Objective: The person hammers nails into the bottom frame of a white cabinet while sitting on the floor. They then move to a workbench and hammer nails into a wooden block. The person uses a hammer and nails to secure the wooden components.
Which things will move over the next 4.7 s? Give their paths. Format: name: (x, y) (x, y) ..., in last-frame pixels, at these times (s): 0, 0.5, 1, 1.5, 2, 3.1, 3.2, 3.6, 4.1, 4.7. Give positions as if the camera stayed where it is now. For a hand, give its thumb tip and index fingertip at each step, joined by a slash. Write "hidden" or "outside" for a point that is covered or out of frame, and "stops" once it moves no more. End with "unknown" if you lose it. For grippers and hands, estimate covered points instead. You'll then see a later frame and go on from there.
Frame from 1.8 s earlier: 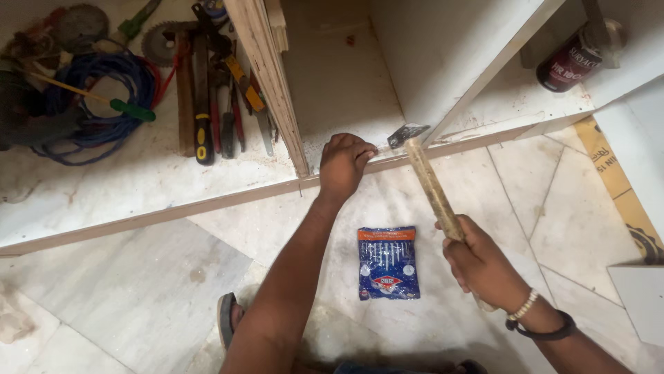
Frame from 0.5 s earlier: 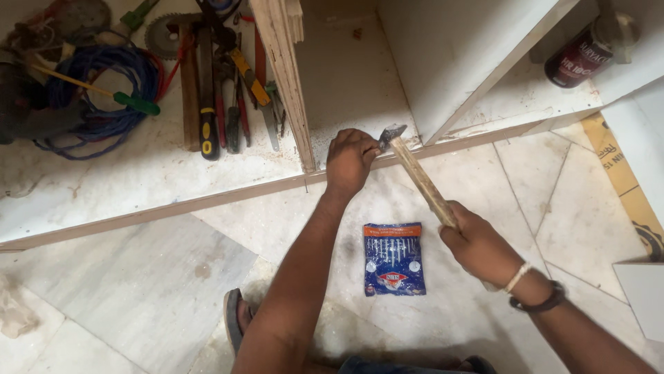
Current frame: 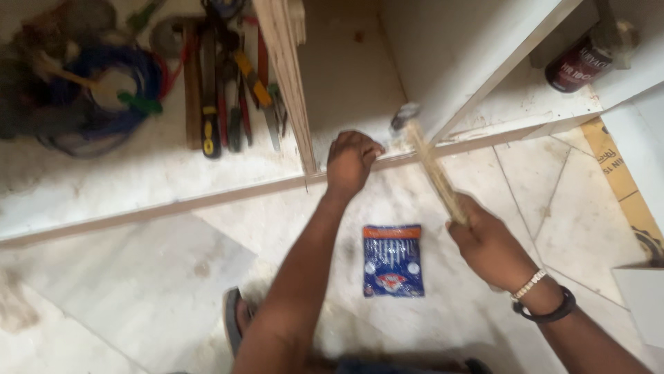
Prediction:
wooden-handled hammer: (433, 171) (468, 133) (447, 155) (431, 212) (415, 184) (446, 159) (419, 190) (416, 190) (430, 172) (467, 134)
left hand: (379, 151)/(380, 151) (376, 152)/(377, 150) (376, 151)/(376, 150) (360, 165)/(352, 126) (353, 165)/(355, 129) (369, 162)/(340, 119) (367, 162)/(339, 119) stops
right hand: (450, 222)/(447, 195) (466, 210)/(464, 177) (449, 213)/(448, 186) (461, 243)/(459, 220) (456, 198)/(453, 179) (436, 220)/(436, 222) (424, 223)/(424, 226) (420, 227)/(416, 231) (428, 209)/(427, 208) (454, 209)/(450, 207)

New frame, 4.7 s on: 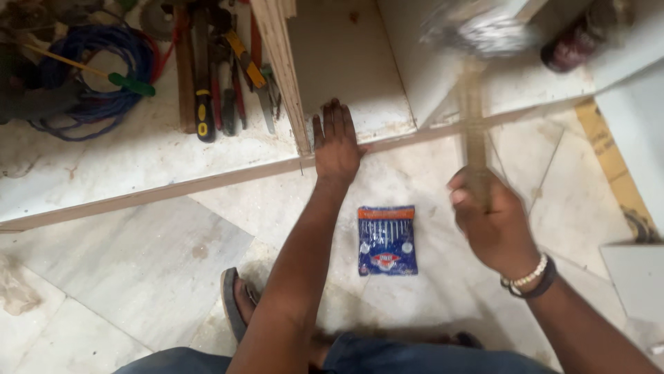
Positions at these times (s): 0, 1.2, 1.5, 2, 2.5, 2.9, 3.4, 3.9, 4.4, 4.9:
wooden-handled hammer: (474, 119) (426, 156) (422, 181) (427, 158) (453, 148) (436, 158) (399, 194) (370, 231) (374, 217) (376, 226)
blue and orange packet of nails: (387, 240) (387, 240) (387, 240) (387, 240) (387, 240) (387, 240) (381, 242) (383, 255) stops
left hand: (368, 148)/(342, 105) (344, 144)/(341, 111) (342, 149)/(343, 113) (345, 152)/(342, 112) (344, 163)/(341, 109) (378, 215)/(352, 171) (363, 266)/(363, 248) (372, 261)/(366, 256) (366, 259)/(363, 262) (366, 263)/(360, 259)
right hand: (460, 196)/(456, 194) (439, 206)/(438, 213) (433, 199)/(437, 204) (432, 198)/(438, 203) (457, 202)/(450, 210) (431, 189)/(434, 199) (422, 225)/(427, 217) (397, 256)/(395, 244) (398, 250)/(401, 246) (403, 253)/(396, 236)

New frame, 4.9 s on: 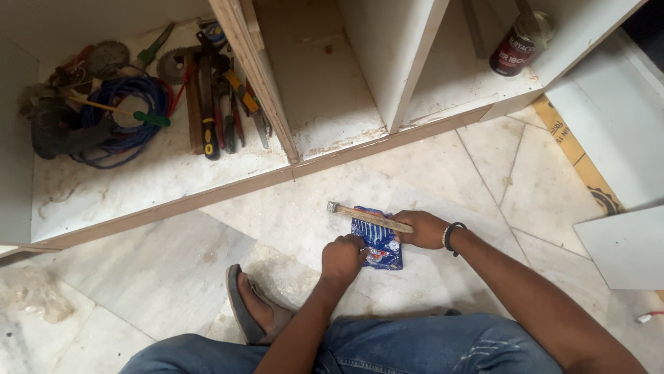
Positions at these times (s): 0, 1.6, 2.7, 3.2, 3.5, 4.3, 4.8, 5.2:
wooden-handled hammer: (370, 218) (268, 234) (316, 195) (551, 210) (469, 237) (449, 217) (440, 208) (440, 213)
left hand: (366, 253)/(360, 250) outside unknown
right hand: (397, 239)/(390, 226) (300, 244)/(302, 231) (355, 196)/(353, 186) (559, 257)/(569, 270) (498, 265)/(510, 262) (465, 244)/(475, 254) (460, 236)/(467, 247) (460, 237)/(468, 248)

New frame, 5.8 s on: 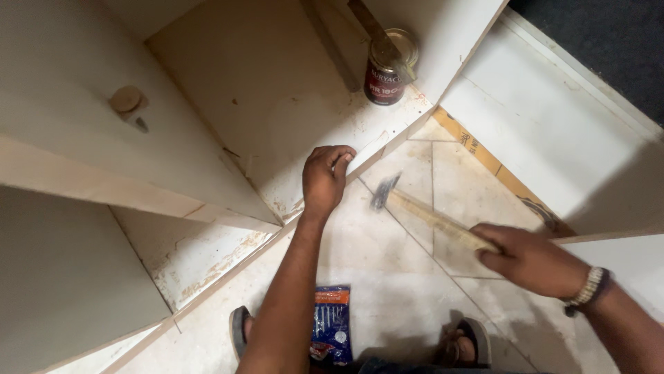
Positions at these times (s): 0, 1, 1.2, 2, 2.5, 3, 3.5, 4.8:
wooden-handled hammer: (434, 219) (402, 188) (398, 188) (409, 166) (393, 191) (400, 197) (416, 189) (457, 131)
left hand: (349, 155)/(351, 154) (353, 159)/(354, 157) (354, 160)/(354, 157) (355, 160)/(356, 159) (356, 160)/(357, 158) (354, 161)/(356, 158) (345, 175)/(325, 136) (345, 176)/(317, 139)
right hand: (475, 256)/(472, 248) (423, 240)/(414, 222) (412, 235)/(417, 217) (421, 226)/(419, 213) (412, 236)/(413, 217) (421, 247)/(416, 238) (425, 232)/(417, 218) (411, 222)/(405, 202)

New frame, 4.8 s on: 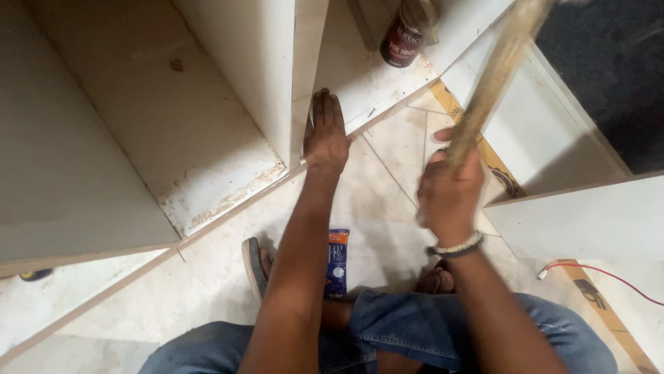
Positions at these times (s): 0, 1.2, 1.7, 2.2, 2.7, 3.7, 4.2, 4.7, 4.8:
wooden-handled hammer: (493, 83) (396, 163) (421, 123) (413, 134) (413, 140) (394, 148) (390, 152) (404, 152) (435, 116)
left hand: (352, 136)/(331, 95) (354, 134)/(336, 94) (356, 132)/(335, 92) (355, 134)/(335, 93) (352, 132)/(333, 93) (350, 138)/(331, 94) (347, 145)/(331, 97) (348, 153)/(333, 102) (348, 155)/(333, 104)
right hand: (435, 164)/(433, 146) (392, 189)/(391, 188) (413, 171)/(407, 159) (407, 172)/(403, 171) (406, 176)/(401, 173) (392, 182)/(388, 181) (394, 179)/(392, 179) (398, 183)/(397, 180) (424, 173)/(420, 167)

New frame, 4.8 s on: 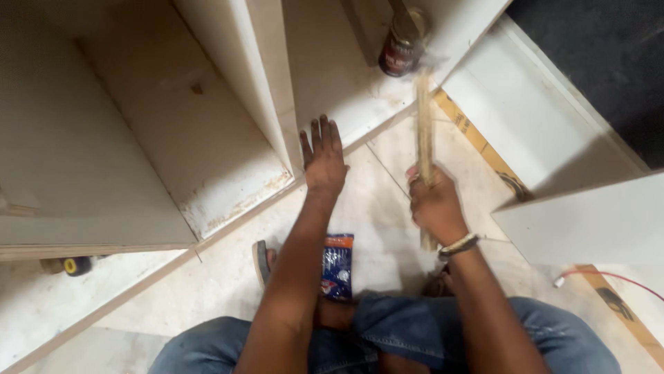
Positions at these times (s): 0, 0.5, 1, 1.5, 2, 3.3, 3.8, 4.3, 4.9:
wooden-handled hammer: (424, 135) (413, 131) (431, 130) (419, 131) (397, 145) (416, 214) stops
left hand: (349, 172)/(331, 126) (349, 171)/(332, 126) (349, 174)/(330, 128) (346, 178)/(326, 133) (342, 183)/(328, 139) (374, 143)/(357, 125) (354, 151)/(353, 150) (373, 142)/(370, 137) (374, 174)/(364, 129)
right hand: (418, 190)/(414, 183) (416, 190)/(410, 185) (423, 183)/(418, 181) (410, 187)/(406, 181) (417, 190)/(413, 188) (452, 234)/(449, 229) (453, 238)/(451, 233) stops

